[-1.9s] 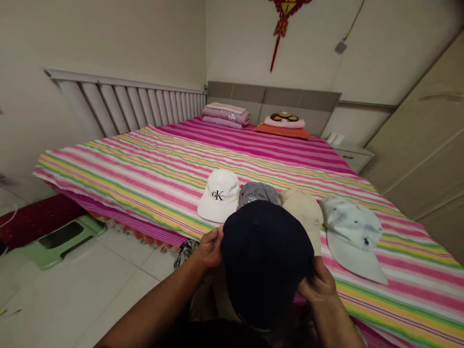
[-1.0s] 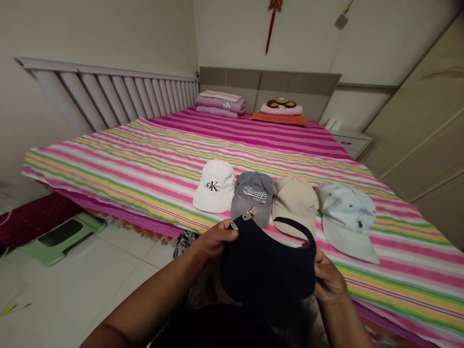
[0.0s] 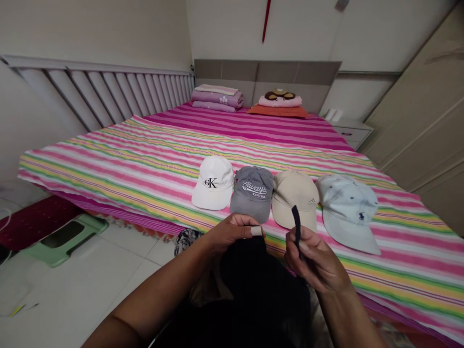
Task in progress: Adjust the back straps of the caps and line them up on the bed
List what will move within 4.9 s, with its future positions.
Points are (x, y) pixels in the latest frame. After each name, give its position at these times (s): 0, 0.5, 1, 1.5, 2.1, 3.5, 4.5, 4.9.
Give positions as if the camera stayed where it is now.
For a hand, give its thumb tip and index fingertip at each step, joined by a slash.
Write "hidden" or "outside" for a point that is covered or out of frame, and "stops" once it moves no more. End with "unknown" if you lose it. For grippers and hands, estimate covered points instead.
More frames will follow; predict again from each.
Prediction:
navy baseball cap: (262, 278) (259, 275) (258, 277) (259, 280) (260, 281) (260, 282) (257, 286) (256, 281)
left hand: (260, 231)/(261, 233) (259, 231)/(260, 232) (258, 231)/(261, 232) (263, 236)/(266, 231) (265, 237)/(263, 232) (264, 246)/(259, 230) (262, 251)/(259, 233) (265, 242)/(257, 229)
right hand: (299, 240)/(290, 239) (281, 235)/(282, 248) (274, 237)/(278, 250) (276, 241)/(274, 248) (274, 237)/(277, 247) (274, 231)/(275, 240) (262, 237)/(269, 243) (263, 229)/(270, 241)

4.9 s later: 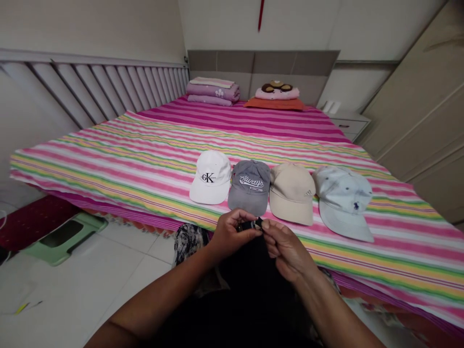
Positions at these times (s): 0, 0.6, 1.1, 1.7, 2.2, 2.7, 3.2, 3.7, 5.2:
left hand: (262, 234)/(254, 221) (249, 224)/(245, 218) (252, 231)/(249, 223) (252, 234)/(249, 219) (253, 237)/(250, 218) (254, 240)/(252, 217) (255, 240)/(253, 219) (255, 242)/(255, 220) (255, 246)/(256, 226)
right hand: (260, 221)/(267, 233) (260, 222)/(264, 229) (262, 223)/(270, 235) (260, 229)/(267, 236) (259, 228)/(267, 238) (259, 229)/(267, 239) (258, 231)/(263, 239) (261, 233)/(265, 239) (255, 237)/(255, 235)

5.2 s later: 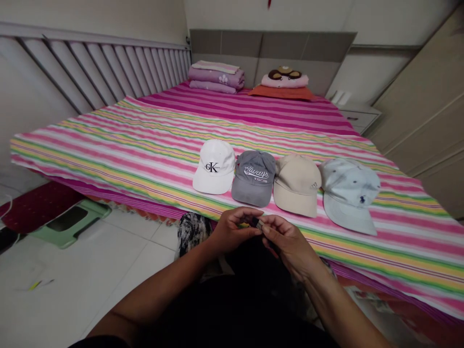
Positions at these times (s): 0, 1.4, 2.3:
left hand: (261, 234)/(261, 215) (259, 212)/(256, 219) (257, 221)/(251, 223)
right hand: (261, 226)/(260, 224) (260, 229)/(266, 229) (271, 225)/(276, 234)

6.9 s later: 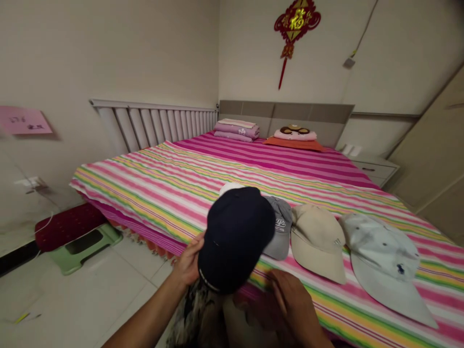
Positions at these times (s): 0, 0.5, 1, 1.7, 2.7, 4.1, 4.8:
navy baseball cap: (236, 237) (200, 189) (199, 199) (202, 195) (205, 198) stops
white CK cap: (229, 187) (229, 187) (229, 187) (234, 198) (236, 208) (238, 211) (238, 211)
left hand: (207, 243)/(211, 226) (183, 197)/(184, 189) (184, 206)/(186, 200) (187, 203)/(190, 195) (190, 201)/(190, 200) (228, 232)/(227, 239) (201, 219)/(201, 221)
right hand: (275, 283)/(269, 273) (295, 280)/(294, 274) (275, 267)/(274, 267) (238, 221)/(238, 223) (235, 230)/(230, 234) (277, 251)/(280, 257) (279, 252)/(281, 257)

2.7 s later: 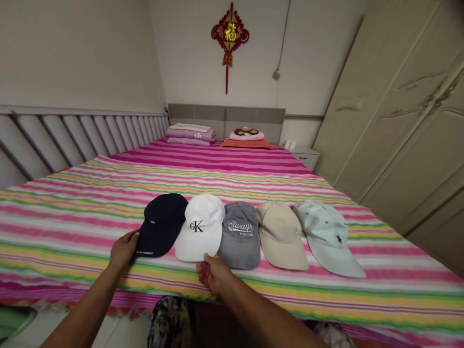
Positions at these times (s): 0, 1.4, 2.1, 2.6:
left hand: (141, 234)/(141, 232) (196, 259)/(196, 268) (159, 253)/(160, 256) (163, 253)/(164, 258)
right hand: (205, 251)/(199, 259) (251, 261)/(254, 266) stops

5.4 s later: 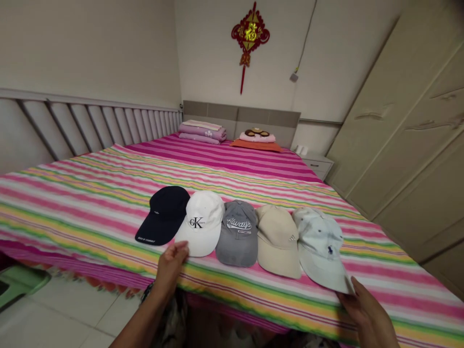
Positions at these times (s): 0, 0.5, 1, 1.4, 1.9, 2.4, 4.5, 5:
navy baseball cap: (164, 214) (165, 213) (228, 251) (255, 336) outside outside hidden hidden
white CK cap: (201, 222) (201, 222) (201, 222) (201, 222) (201, 222) (201, 222) (238, 188) (227, 226)
left hand: (186, 246)/(183, 241) (151, 219)/(147, 218) (193, 290)/(198, 269) (190, 304)/(221, 289) (222, 308)/(246, 292) (246, 310)/(255, 304) unknown

